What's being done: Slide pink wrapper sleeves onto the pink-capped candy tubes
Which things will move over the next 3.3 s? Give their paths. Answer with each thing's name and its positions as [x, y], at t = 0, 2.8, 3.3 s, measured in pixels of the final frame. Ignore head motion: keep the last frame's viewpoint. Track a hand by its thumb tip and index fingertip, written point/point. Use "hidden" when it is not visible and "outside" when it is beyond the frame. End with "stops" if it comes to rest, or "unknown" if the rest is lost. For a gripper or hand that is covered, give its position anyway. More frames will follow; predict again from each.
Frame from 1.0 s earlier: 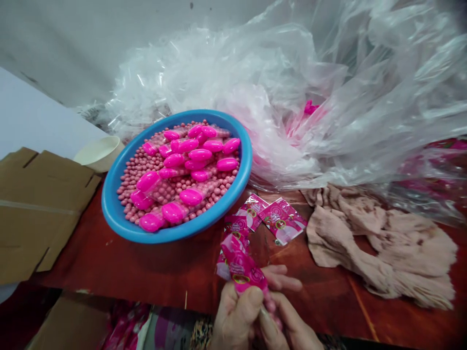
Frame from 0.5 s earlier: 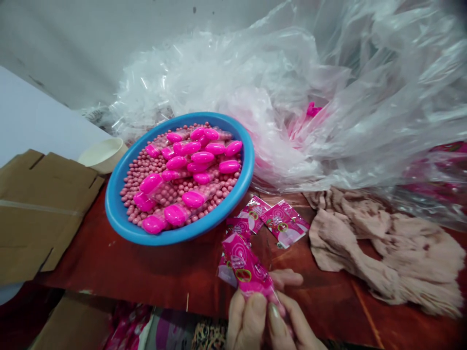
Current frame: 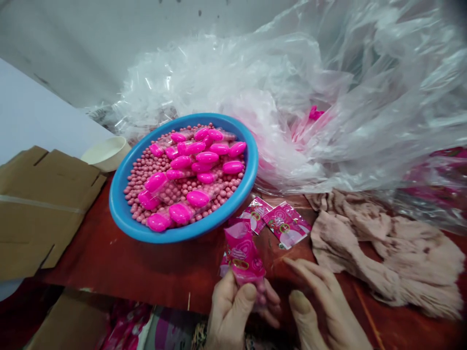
pink-capped candy tube: [254, 289] [253, 283] [254, 279]
pink printed wrapper sleeve: [244, 253] [267, 251] [259, 247]
left hand: [251, 281]/[264, 286] [245, 269]/[242, 258] [242, 273]/[239, 262]

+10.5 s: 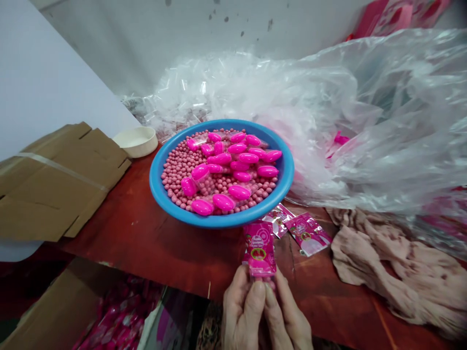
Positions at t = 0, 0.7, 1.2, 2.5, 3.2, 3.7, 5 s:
pink-capped candy tube: [263, 280] [266, 287] [267, 294] [274, 292] [286, 301] [285, 290] [299, 295]
pink printed wrapper sleeve: [260, 250] [284, 265] [292, 274] [283, 260] [306, 272] [297, 259] [308, 269]
left hand: [255, 279]/[256, 269] [282, 296]/[277, 307] [275, 297]/[282, 304] [272, 280]/[274, 281] [300, 302]/[300, 299] [289, 278]/[295, 285] [320, 305]/[291, 287]
right hand: [271, 296]/[264, 266] [285, 280]/[273, 270] [270, 289]/[264, 295] [281, 279]/[268, 291] [279, 276]/[271, 277] [292, 278]/[276, 266] [284, 276]/[275, 272]

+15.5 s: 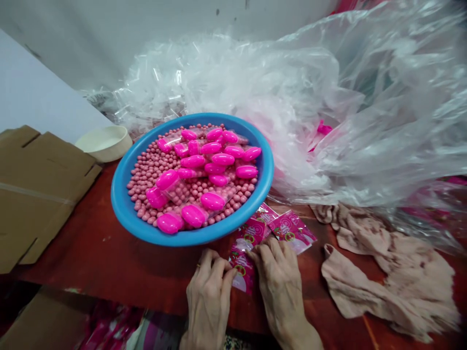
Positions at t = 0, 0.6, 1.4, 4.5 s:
pink printed wrapper sleeve: [242, 270] [247, 269] [249, 264] [247, 252]
left hand: [227, 266]/[231, 274] [234, 254]/[236, 258] [254, 254]/[252, 261] [254, 254]/[244, 244]
right hand: [256, 247]/[251, 257] [259, 242]/[258, 250] [251, 275]/[254, 265] unknown

